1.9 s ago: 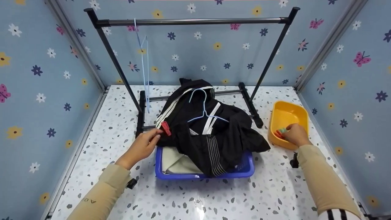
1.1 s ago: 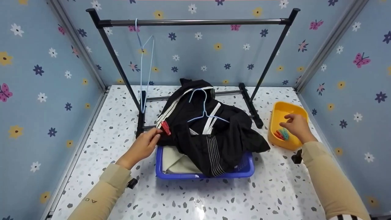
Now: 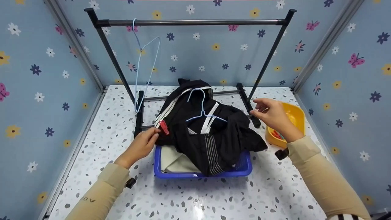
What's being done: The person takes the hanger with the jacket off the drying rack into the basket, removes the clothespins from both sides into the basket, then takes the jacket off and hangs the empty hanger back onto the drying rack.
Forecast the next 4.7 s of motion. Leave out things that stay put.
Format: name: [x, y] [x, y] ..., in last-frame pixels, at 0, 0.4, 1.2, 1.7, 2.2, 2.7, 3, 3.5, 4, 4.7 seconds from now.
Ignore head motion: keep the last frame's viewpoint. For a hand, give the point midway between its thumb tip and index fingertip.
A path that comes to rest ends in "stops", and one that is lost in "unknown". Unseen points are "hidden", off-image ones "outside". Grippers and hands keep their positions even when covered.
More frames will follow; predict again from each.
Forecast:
red clothespin: [164, 127] [164, 127] [164, 127] [164, 127] [164, 127] [164, 127] [164, 127] [161, 125] [161, 123] [161, 119]
right hand: [247, 104] [235, 104] [207, 107] [188, 108] [173, 109] [166, 115] [161, 119] [155, 124] [155, 124] [156, 119]

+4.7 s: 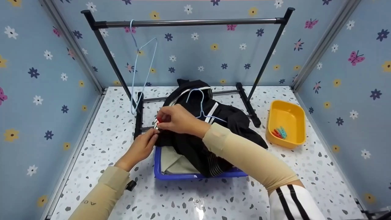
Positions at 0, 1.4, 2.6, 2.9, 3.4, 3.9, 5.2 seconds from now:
red clothespin: [161, 120] [205, 106] [252, 101] [265, 102] [279, 106] [287, 115] [291, 132]
right hand: [155, 120] [200, 103] [247, 99] [257, 101] [272, 104] [279, 112] [277, 116]

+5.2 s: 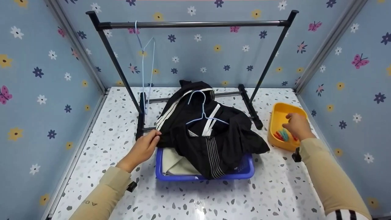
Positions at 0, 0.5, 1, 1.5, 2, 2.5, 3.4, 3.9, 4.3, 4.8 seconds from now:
light blue wire hanger: [204, 117] [204, 117] [204, 117] [204, 117] [204, 117] [204, 117] [204, 118] [205, 117] [213, 115] [223, 114]
left hand: [156, 134] [156, 134] [156, 133] [156, 133] [156, 134] [157, 133] [169, 128] [170, 126] [166, 124] [162, 123]
right hand: [280, 119] [273, 107] [262, 99] [250, 95] [236, 96] [217, 105] [200, 113] [202, 114] [210, 112] [221, 109]

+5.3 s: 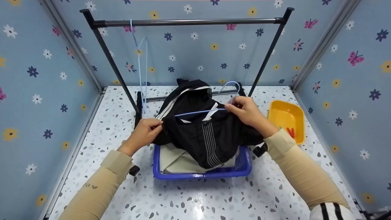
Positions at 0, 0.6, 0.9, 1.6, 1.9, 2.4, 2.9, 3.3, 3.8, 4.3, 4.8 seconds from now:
light blue wire hanger: [226, 110] [226, 107] [225, 112] [212, 103] [207, 95] [200, 76] [197, 58] [198, 51] [221, 50] [243, 48] [253, 53]
left hand: [159, 123] [159, 119] [162, 123] [167, 128] [168, 132] [168, 135] [169, 135] [169, 136] stops
right hand: [222, 105] [222, 102] [221, 105] [212, 93] [205, 84] [199, 64] [194, 45] [196, 36] [219, 34] [242, 33] [251, 37]

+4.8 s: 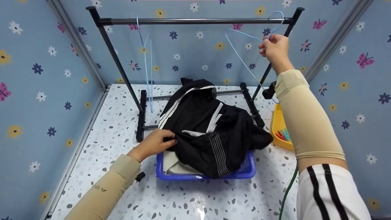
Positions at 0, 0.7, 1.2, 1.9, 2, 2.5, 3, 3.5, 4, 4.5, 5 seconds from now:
black jacket with white stripes: [212, 130] [212, 130] [212, 130] [211, 130] [212, 130] [212, 130] [211, 130] [210, 126] [208, 118] [209, 126] [209, 128]
left hand: [172, 138] [172, 139] [172, 137] [172, 133] [173, 132] [177, 136] [182, 136] [176, 135] [178, 112] [192, 135] [194, 150]
right hand: [259, 37] [257, 44] [262, 47] [269, 62] [268, 66] [251, 97] [231, 126] [227, 121] [222, 110] [210, 147] [210, 159]

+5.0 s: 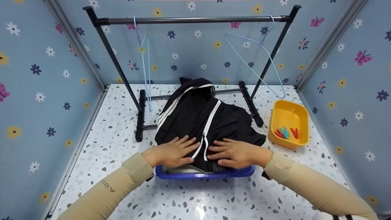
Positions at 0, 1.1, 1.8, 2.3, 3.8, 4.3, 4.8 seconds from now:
black jacket with white stripes: [208, 127] [208, 127] [208, 128] [208, 128] [199, 128] stops
right hand: [209, 157] [225, 123] [246, 121] [241, 119] [210, 122] [201, 156] [200, 163]

